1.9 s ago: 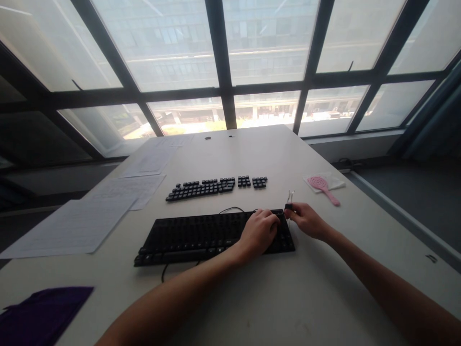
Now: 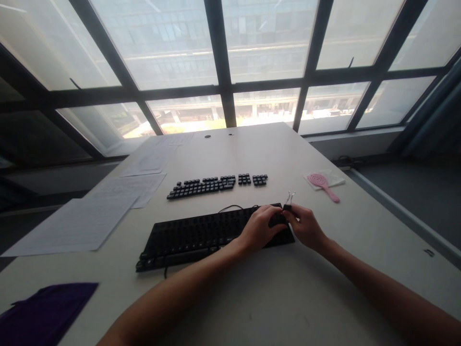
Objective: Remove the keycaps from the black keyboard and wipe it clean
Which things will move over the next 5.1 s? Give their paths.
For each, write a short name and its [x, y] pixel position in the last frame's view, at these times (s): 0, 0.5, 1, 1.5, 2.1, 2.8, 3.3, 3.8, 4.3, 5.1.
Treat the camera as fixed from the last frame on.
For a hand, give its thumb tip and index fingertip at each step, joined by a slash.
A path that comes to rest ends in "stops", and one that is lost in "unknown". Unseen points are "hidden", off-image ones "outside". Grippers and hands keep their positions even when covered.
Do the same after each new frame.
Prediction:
wire keycap puller with black handle: [287, 208] [288, 210] [289, 208] [296, 202] [299, 200] [299, 200] [298, 202] [219, 220] [163, 231] [171, 230]
black keycap: hidden hidden [284, 225] [267, 194] [271, 184] [268, 180] hidden hidden hidden hidden
black keycap: hidden hidden hidden hidden hidden hidden hidden hidden [150, 270] [162, 209]
left hand: [285, 227]/[284, 212] [286, 232]/[285, 215] [286, 225]/[289, 226] [268, 193]/[273, 193] [273, 188]/[276, 183] [271, 183]/[273, 177] [206, 195]/[208, 193] [146, 259]/[153, 254] [154, 269]/[157, 264] [162, 211]/[166, 208]
right hand: [284, 211]/[282, 216] [285, 213]/[284, 219] [286, 212]/[286, 221] [292, 204]/[290, 212] [295, 203]/[292, 210] [295, 203]/[292, 211] [292, 204]/[290, 207] [211, 229]/[213, 231] [153, 238]/[161, 246] [163, 236]/[168, 244]

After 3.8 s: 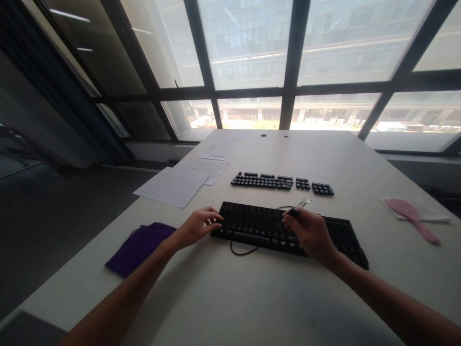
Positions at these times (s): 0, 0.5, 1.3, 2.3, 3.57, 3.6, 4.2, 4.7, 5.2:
wire keycap puller with black handle: [293, 212] [238, 207] [243, 208] [243, 207] [232, 222] [232, 223] [239, 216] stops
black keycap: hidden [224, 234] [229, 189] stops
left hand: [222, 224]/[224, 223] [224, 235]/[227, 232] [229, 190]/[231, 189] [231, 187]/[229, 180] [229, 221]/[236, 222] [228, 221]/[235, 222] [237, 235]/[238, 232] [232, 229]/[236, 219] [232, 227]/[234, 219]
right hand: [286, 218]/[285, 221] [231, 210]/[234, 218] [237, 211]/[239, 219] [238, 210]/[239, 219] [230, 228]/[232, 235] [230, 229]/[231, 236] [236, 221]/[239, 232] [236, 217]/[236, 222] [236, 220]/[235, 227]

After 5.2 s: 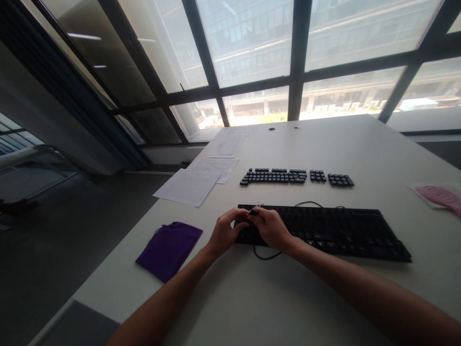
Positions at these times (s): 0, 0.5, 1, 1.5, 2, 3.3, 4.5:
wire keycap puller with black handle: [254, 212] [259, 205] [261, 204] [260, 204] [263, 202] [261, 212] [265, 206]
black keycap: [247, 220] [251, 218] [248, 190] [248, 182] [244, 182] stops
left hand: [247, 223]/[248, 215] [248, 225]/[254, 221] [250, 193]/[250, 191] [251, 184]/[251, 183] [248, 183]/[248, 180] [257, 230]/[258, 228] [252, 198]/[253, 196]
right hand: [250, 216]/[250, 223] [254, 209]/[254, 217] [255, 207]/[253, 216] [254, 206]/[253, 217] [257, 205]/[256, 213] [257, 217]/[260, 226] [260, 209]/[260, 221]

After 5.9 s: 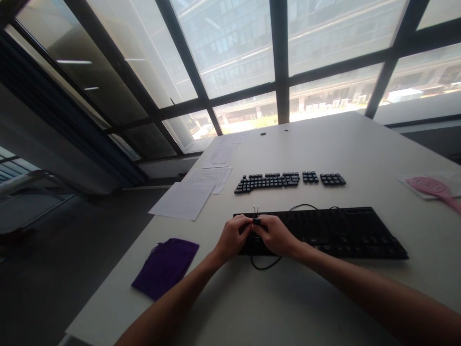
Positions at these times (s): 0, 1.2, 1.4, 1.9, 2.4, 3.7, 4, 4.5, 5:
wire keycap puller with black handle: [256, 221] [260, 222] [261, 220] [264, 217] [264, 215] [266, 210] [261, 222] [266, 226] [268, 218]
black keycap: hidden hidden hidden [257, 230] [252, 197] hidden hidden hidden hidden
left hand: [253, 225]/[257, 226] [256, 235]/[255, 227] [254, 234]/[255, 228] [256, 235]/[260, 231] [254, 199]/[255, 198] [253, 221]/[260, 220] [257, 230]/[262, 231] [265, 245]/[264, 240] [261, 234]/[261, 227]
right hand: [254, 225]/[254, 233] [256, 226]/[255, 233] [256, 224]/[254, 231] [260, 221]/[260, 230] [259, 220]/[259, 231] [261, 215]/[265, 223] [259, 227]/[261, 236] [262, 231]/[263, 238] [263, 222]/[261, 229]

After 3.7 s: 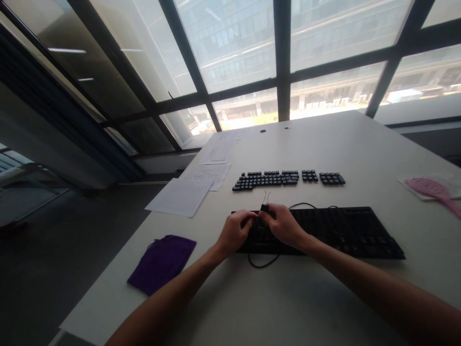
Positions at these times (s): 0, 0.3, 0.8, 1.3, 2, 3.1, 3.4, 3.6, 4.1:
wire keycap puller with black handle: [264, 208] [259, 220] [264, 224] [266, 216] [268, 212] [271, 208] [264, 218] [265, 226] [275, 217]
black keycap: hidden hidden hidden [258, 228] [251, 196] hidden hidden hidden hidden
left hand: [251, 219]/[257, 217] [254, 228]/[259, 229] [263, 243]/[262, 238] [259, 233]/[259, 225] [253, 199]/[254, 195] [257, 204]/[262, 203] [262, 228]/[266, 230] [260, 227]/[265, 230] [272, 239]/[271, 235]
right hand: [260, 213]/[263, 221] [256, 225]/[259, 234] [260, 229]/[261, 237] [261, 220]/[259, 227] [262, 216]/[265, 227] [268, 213]/[268, 217] [263, 224]/[266, 231] [264, 233]/[266, 239] [270, 224]/[274, 232]

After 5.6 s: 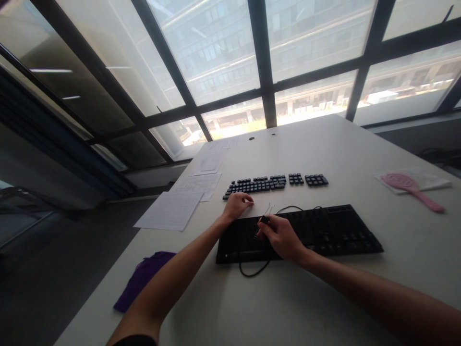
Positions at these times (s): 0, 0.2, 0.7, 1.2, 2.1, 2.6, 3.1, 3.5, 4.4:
wire keycap puller with black handle: [264, 220] [264, 219] [264, 219] [267, 222] [267, 228] [268, 221] [270, 220] [270, 219] [273, 214]
black keycap: [251, 201] [249, 199] [244, 194] hidden hidden hidden hidden hidden hidden
black keycap: hidden hidden hidden hidden hidden [262, 235] [262, 236] [248, 197] [248, 192]
left hand: [252, 202]/[253, 201] [252, 201]/[252, 201] [250, 195]/[249, 193] [259, 231]/[263, 231] [267, 247]/[266, 242] [263, 240]/[265, 235] [264, 241]/[265, 237] [251, 200]/[251, 195] [252, 194]/[253, 191]
right hand: [260, 224]/[261, 232] [260, 224]/[261, 233] [259, 225]/[260, 233] [263, 227]/[266, 234] [264, 232]/[267, 240] [264, 226]/[263, 231] [265, 225]/[266, 232] [266, 223]/[268, 233] [268, 217]/[269, 227]

